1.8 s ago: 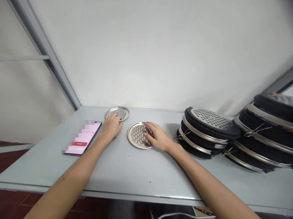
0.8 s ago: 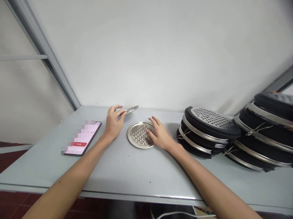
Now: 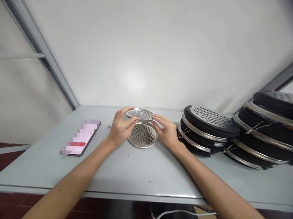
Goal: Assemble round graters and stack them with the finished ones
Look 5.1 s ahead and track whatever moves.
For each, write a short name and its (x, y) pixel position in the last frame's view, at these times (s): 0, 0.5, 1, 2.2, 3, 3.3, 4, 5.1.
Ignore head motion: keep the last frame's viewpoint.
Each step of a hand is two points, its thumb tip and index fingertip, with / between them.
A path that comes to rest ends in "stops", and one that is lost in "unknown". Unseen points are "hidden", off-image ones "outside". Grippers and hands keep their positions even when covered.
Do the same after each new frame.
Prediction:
round perforated metal grater lid: (140, 114) (141, 112) (145, 113) (144, 126) stops
left hand: (136, 121)/(139, 119) (131, 114)/(124, 101) (141, 129)/(130, 102) (140, 141)/(140, 122) (139, 141)/(137, 125) (139, 141)/(137, 125) (139, 140)/(140, 118) (137, 131)/(139, 122)
right hand: (153, 121)/(150, 117) (158, 118)/(154, 113) (161, 115)/(161, 108) (151, 125)/(154, 129) (151, 124)/(153, 123) (151, 125)/(153, 122) (152, 124)/(153, 118) (147, 130)/(149, 121)

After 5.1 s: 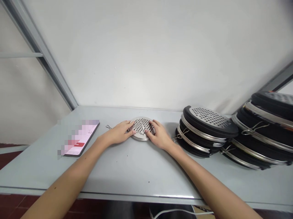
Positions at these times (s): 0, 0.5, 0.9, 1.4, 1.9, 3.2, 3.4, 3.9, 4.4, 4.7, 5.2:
round metal tray with toothed inside: hidden hidden (142, 119) (141, 122) (141, 112) (142, 120) (143, 117) (143, 119) (144, 120) (144, 120) (144, 124)
round perforated metal grater lid: (142, 128) (142, 128) (142, 117) (141, 120) hidden (142, 114) (143, 116) (146, 121) (144, 117) (144, 117) (144, 120)
left hand: (136, 131)/(138, 122) (139, 141)/(137, 122) (133, 119)/(135, 120) (136, 123)/(135, 111) (130, 112)/(131, 106) (134, 120)/(136, 115) (132, 116)/(134, 112) (139, 127)/(143, 116) (136, 122)/(138, 119) (135, 122)/(136, 114) (137, 125)/(141, 120)
right hand: (146, 130)/(149, 121) (146, 128)/(147, 123) (157, 117)/(151, 115) (151, 124)/(149, 118) (150, 122)/(151, 113) (151, 123)/(154, 114) (150, 122)/(151, 116) (152, 125)/(148, 121) (151, 123)/(155, 113) (152, 122)/(153, 118) (150, 125)/(152, 115)

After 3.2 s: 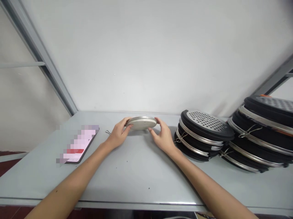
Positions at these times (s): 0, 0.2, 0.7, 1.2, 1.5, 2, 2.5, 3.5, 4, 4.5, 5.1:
round metal tray with toothed inside: (141, 125) (142, 122) (143, 124) (143, 125) (144, 125) (144, 128) (141, 122) (141, 123) (141, 124) (140, 117) hidden
round perforated metal grater lid: (141, 119) (142, 121) (145, 126) (143, 122) (144, 122) (144, 125) (144, 126) (143, 127) hidden hidden (138, 128)
left hand: (133, 125)/(135, 120) (132, 122)/(133, 117) (138, 132)/(142, 121) (135, 127)/(137, 124) (134, 127)/(135, 119) (136, 130)/(141, 125) (131, 122)/(134, 119) (139, 134)/(143, 126) (131, 121)/(133, 116) (124, 114)/(130, 113) (138, 137)/(135, 121)
right hand: (150, 128)/(153, 118) (149, 127)/(150, 121) (151, 130)/(147, 126) (150, 128)/(154, 118) (152, 127)/(152, 122) (149, 130)/(151, 120) (149, 125)/(149, 122) (149, 131)/(147, 124) (151, 124)/(149, 118) (152, 125)/(147, 120) (148, 134)/(143, 129)

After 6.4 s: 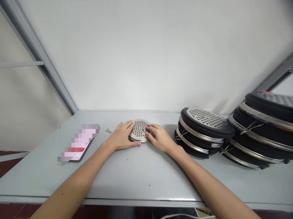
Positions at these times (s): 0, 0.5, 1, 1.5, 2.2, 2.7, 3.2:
round perforated metal grater lid: (141, 130) (139, 126) (139, 123) (142, 123) (144, 126) stops
left hand: (140, 144)/(136, 123) (135, 129)/(135, 125) (136, 128)/(135, 120) (130, 122)/(130, 119) (135, 133)/(137, 124) (138, 139)/(138, 125) (137, 133)/(140, 128)
right hand: (147, 132)/(144, 129) (147, 130)/(147, 122) (149, 128)/(149, 124) (149, 128)/(149, 124) (146, 137)/(141, 130) (147, 137)/(142, 131) (143, 131)/(139, 130)

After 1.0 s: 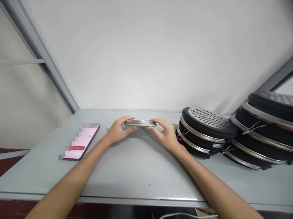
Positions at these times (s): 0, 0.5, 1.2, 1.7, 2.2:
round perforated metal grater lid: (140, 122) (143, 122) (144, 125) stops
left hand: (136, 127)/(135, 119) (131, 121)/(131, 118) (136, 132)/(138, 123) (139, 138)/(139, 124) (138, 132)/(140, 127)
right hand: (150, 127)/(149, 123) (150, 127)/(150, 123) (147, 136)/(141, 129) (148, 136)/(143, 130) (144, 130)/(140, 129)

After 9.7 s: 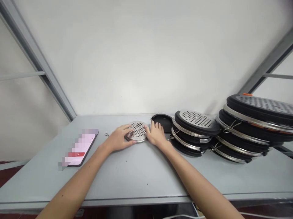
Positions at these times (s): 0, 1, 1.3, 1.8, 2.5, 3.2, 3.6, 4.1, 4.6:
round perforated metal grater lid: (137, 131) (148, 155) (148, 155) (148, 155) (147, 126) (147, 133) (144, 135) (142, 136) (141, 136)
black round plastic holder: (162, 123) (138, 127) (135, 126) (126, 124) (132, 134) (134, 137) (131, 138) (130, 139) (129, 140)
left hand: (134, 140)/(135, 131) (128, 131)/(131, 124) (128, 132)/(129, 128) (127, 134)/(124, 126) (136, 145)/(134, 136) (133, 151)/(137, 128) (132, 152)/(136, 131) (131, 151)/(136, 131) (133, 153)/(136, 133)
right hand: (144, 126)/(152, 121) (139, 135)/(134, 128) (138, 140)/(135, 131) (144, 156)/(141, 137) (153, 118)/(152, 118) (153, 127)/(154, 119) (151, 127)/(151, 125) (144, 138)/(143, 127) (144, 139)/(142, 129)

